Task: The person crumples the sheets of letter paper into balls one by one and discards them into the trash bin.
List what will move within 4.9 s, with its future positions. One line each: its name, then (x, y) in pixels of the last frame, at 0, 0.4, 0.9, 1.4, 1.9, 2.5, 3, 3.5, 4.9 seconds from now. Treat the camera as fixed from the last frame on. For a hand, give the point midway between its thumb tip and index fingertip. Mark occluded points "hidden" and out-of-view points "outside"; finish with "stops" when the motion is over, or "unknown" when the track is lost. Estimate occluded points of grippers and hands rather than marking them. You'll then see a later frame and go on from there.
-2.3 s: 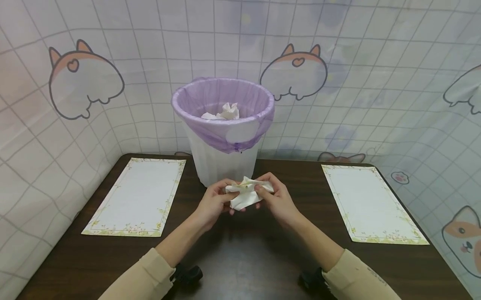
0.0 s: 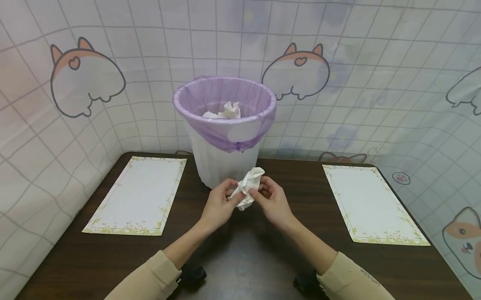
crumpled white letter paper: (247, 188) (249, 193) (249, 198) (249, 198) (249, 202) (247, 201) (250, 196) (247, 196) (244, 190)
right hand: (249, 184) (251, 190) (251, 192) (252, 192) (254, 196) (251, 193) (255, 185) (251, 187) (247, 186)

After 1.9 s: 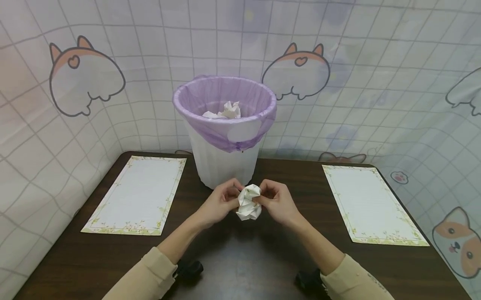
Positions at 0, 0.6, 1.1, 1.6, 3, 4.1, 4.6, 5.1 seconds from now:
crumpled white letter paper: (249, 203) (247, 202) (250, 196) (247, 196) (244, 190) (245, 194) (248, 199) (249, 198)
right hand: (254, 196) (251, 193) (255, 185) (251, 187) (247, 186) (246, 190) (248, 196) (248, 195)

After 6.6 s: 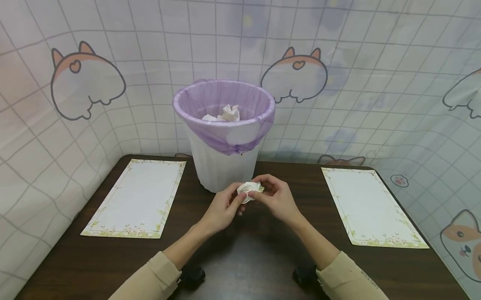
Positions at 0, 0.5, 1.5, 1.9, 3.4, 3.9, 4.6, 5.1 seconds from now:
crumpled white letter paper: (250, 191) (249, 194) (249, 196) (254, 188) (269, 155) (265, 115) (235, 109) hidden
left hand: (248, 191) (246, 193) (245, 194) (233, 180) (187, 112) (186, 112) (187, 111) (180, 111)
right hand: (250, 188) (248, 192) (249, 195) (255, 187) (272, 156) (270, 120) (250, 93) (257, 103)

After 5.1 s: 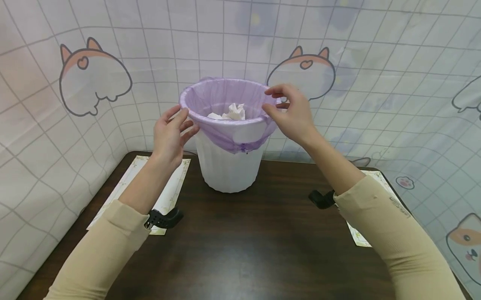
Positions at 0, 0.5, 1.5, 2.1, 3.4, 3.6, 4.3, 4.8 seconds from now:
letter paper with floral border: (144, 194) (144, 194) (143, 195) (159, 214) (207, 234) (211, 236) (237, 243) (240, 244)
left hand: (187, 110) (179, 140) (155, 189) (168, 204) (199, 222) (206, 226) (226, 235) (231, 237)
right hand: (264, 102) (283, 123) (291, 173) (283, 180) (271, 198) (269, 203) (271, 213) (275, 216)

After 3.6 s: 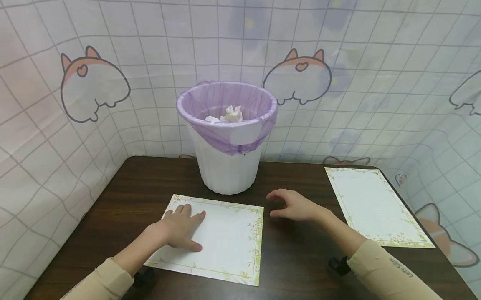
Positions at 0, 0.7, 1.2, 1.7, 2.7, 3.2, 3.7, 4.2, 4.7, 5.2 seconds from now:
letter paper with floral border: (210, 237) (235, 243) (239, 244) (239, 244) (248, 237) (251, 235) (247, 235) (248, 234) (244, 237) (239, 237)
left hand: (205, 227) (225, 236) (230, 238) (230, 238) (212, 212) (208, 217) (206, 216) (208, 215) (214, 216) (218, 215)
right hand: (267, 203) (270, 214) (273, 216) (274, 211) (284, 217) (287, 213) (293, 200) (285, 208) (271, 210) (259, 216)

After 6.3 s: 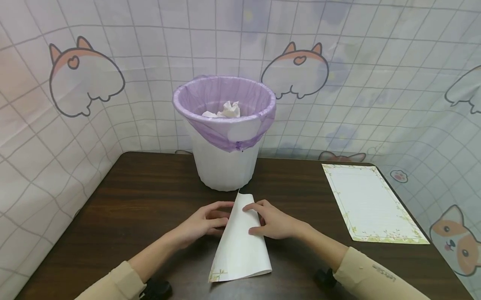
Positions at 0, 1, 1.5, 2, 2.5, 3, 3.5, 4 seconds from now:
letter paper with floral border: (241, 238) (243, 236) (239, 228) (238, 229) (238, 231) (242, 226) (247, 212) (245, 205)
left hand: (231, 209) (237, 212) (232, 206) (235, 208) (239, 210) (244, 209) (241, 211) (244, 205)
right hand: (246, 218) (247, 213) (251, 209) (247, 216) (243, 218) (247, 217) (259, 207) (259, 208)

